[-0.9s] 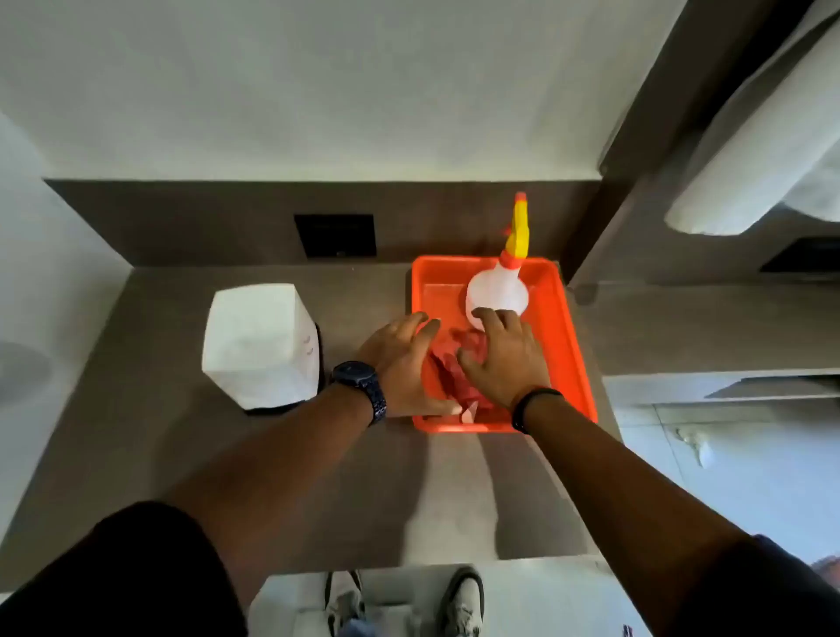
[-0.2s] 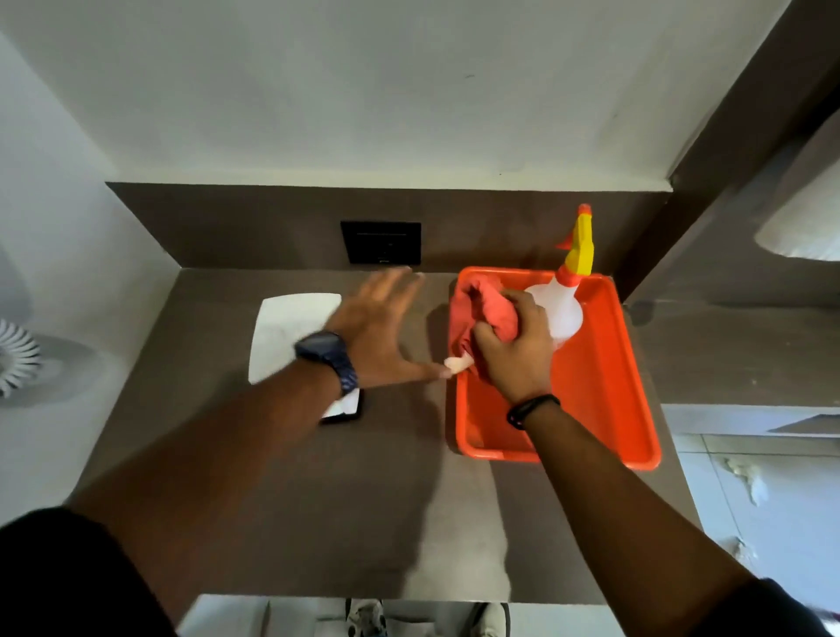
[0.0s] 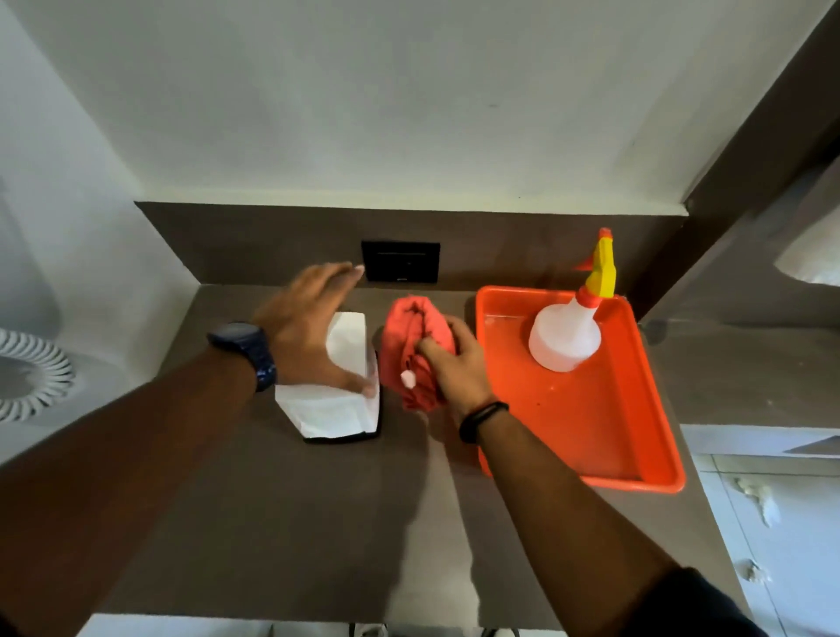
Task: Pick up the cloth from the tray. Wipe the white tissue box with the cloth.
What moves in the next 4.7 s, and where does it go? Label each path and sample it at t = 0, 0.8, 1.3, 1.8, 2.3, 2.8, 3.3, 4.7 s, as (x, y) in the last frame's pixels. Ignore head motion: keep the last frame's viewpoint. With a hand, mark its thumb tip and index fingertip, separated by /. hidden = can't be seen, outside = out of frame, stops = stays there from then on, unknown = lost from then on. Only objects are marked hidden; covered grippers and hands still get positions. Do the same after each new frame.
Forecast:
red cloth: (415, 347) (384, 355) (384, 343) (376, 330) (371, 329) (373, 332) (375, 362) (384, 346)
left hand: (376, 385)/(358, 266) (333, 417)/(333, 302) stops
right hand: (419, 344)/(420, 327) (377, 336)/(374, 331) (378, 326)/(368, 324) (370, 314)/(364, 310) (368, 315)/(362, 311) (370, 320)/(362, 319) (372, 345)/(366, 335) (380, 334)/(362, 342)

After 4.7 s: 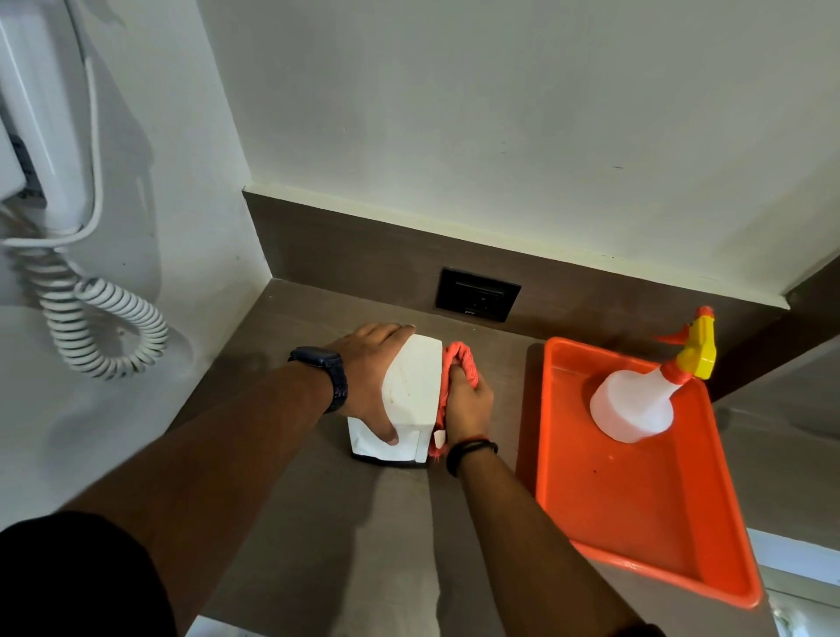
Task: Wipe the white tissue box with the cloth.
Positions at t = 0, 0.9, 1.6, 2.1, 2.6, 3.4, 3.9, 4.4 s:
red cloth: (455, 378) (399, 358) (403, 357) (410, 356) (419, 355) (417, 361) (413, 365) (416, 354)
left hand: (398, 439)/(411, 325) (387, 430)/(373, 307) (384, 431)/(392, 332) (385, 431)/(395, 333) (386, 432)/(399, 335) (381, 434)/(393, 329) stops
right hand: (453, 365)/(434, 369) (378, 353)/(385, 332) (382, 358)/(387, 345) (392, 350)/(394, 337) (401, 349)/(405, 337) (377, 375)/(382, 360) (378, 370)/(389, 353) (400, 349)/(401, 338)

